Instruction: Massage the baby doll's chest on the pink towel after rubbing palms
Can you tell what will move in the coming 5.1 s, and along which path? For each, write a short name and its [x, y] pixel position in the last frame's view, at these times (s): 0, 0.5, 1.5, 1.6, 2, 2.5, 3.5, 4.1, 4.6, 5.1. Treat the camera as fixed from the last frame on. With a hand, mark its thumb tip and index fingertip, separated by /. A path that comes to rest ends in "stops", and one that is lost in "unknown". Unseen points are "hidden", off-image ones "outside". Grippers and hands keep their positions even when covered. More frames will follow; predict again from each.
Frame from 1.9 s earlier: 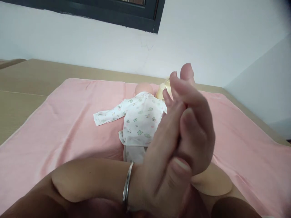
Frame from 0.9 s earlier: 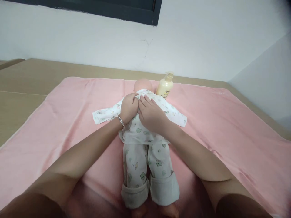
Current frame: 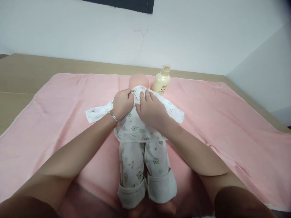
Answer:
left hand: [130, 94]/[136, 94] [133, 96]/[135, 97] [137, 99]/[135, 102] [136, 96]/[134, 101] [137, 100]/[136, 103] [139, 99]/[137, 101] [140, 99]/[139, 98] [140, 101]/[139, 101] [138, 101]/[138, 103] [139, 102]/[137, 104]
right hand: [137, 104]/[142, 91] [139, 96]/[143, 92] [142, 95]/[144, 92] stops

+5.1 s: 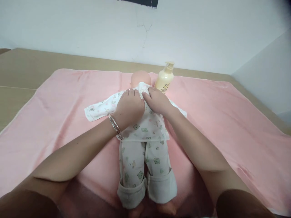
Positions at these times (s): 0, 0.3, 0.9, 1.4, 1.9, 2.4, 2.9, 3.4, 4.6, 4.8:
left hand: [141, 100]/[138, 102] [136, 89]/[134, 96] [138, 90]/[134, 95] [137, 95]/[137, 99] [138, 95]/[137, 100] [137, 95]/[135, 100] [140, 98]/[138, 102] [138, 90]/[137, 95] [131, 82]/[133, 78] [133, 82]/[135, 79]
right hand: [144, 92]/[145, 94] [143, 98]/[143, 101] [142, 94]/[144, 90] [143, 95]/[145, 92] [145, 92]/[146, 95] [146, 92]/[145, 93] [145, 92]/[145, 92] [142, 93]/[147, 88] [140, 95]/[140, 85] [139, 98]/[135, 90]

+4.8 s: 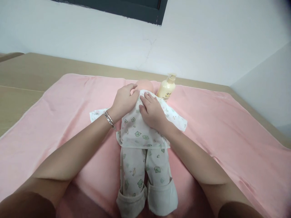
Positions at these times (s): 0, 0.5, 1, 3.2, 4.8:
left hand: [138, 90]/[139, 87] [161, 74]/[164, 76] [152, 56]/[163, 65] unknown
right hand: [142, 105]/[139, 97] [173, 88]/[170, 67] [168, 90]/[165, 74] unknown

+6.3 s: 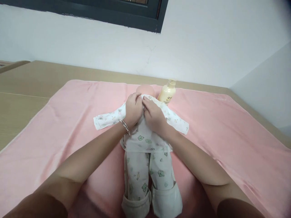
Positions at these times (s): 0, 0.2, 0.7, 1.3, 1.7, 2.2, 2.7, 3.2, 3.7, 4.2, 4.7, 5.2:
left hand: [139, 98]/[143, 96] [139, 101]/[145, 101] [139, 102]/[142, 104] [139, 103]/[142, 105] [139, 102]/[142, 104] [141, 105]/[141, 108] [143, 102]/[141, 107] [143, 103]/[141, 108] [143, 103]/[141, 106] [143, 104]/[140, 106] [143, 104]/[140, 108] [143, 109]/[141, 112]
right hand: [145, 107]/[140, 99] [144, 107]/[146, 98] [147, 106]/[151, 99] [147, 107]/[151, 100] [148, 104]/[150, 99] [149, 110]/[152, 107] [148, 109]/[149, 103] [148, 108]/[147, 107] [147, 109]/[147, 105] [148, 106]/[150, 99] [148, 107]/[148, 106] [148, 105]/[150, 104]

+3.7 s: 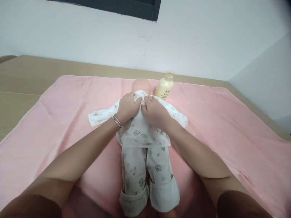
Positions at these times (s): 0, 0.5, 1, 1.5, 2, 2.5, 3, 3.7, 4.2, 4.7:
left hand: [139, 98]/[137, 101] [139, 98]/[137, 101] [139, 99]/[137, 103] [140, 103]/[138, 107] [137, 107]/[136, 109] [139, 106]/[138, 107] [140, 98]/[135, 102] [139, 98]/[135, 102] [140, 106]/[138, 108] [138, 107]/[137, 111]
right hand: [144, 103]/[144, 100] [144, 100]/[146, 94] [144, 102]/[145, 101] [145, 99]/[147, 99] [145, 100]/[146, 100] [145, 98]/[147, 99] [145, 102]/[144, 97] [142, 105]/[145, 97] [145, 100]/[146, 99] [145, 99]/[147, 99]

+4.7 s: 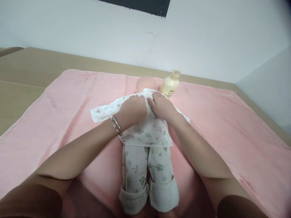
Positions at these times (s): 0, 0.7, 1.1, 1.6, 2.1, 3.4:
left hand: [141, 105]/[140, 109] [141, 100]/[139, 105] [142, 108]/[142, 109] [141, 100]/[139, 103] [144, 103]/[142, 104] [143, 104]/[142, 107]

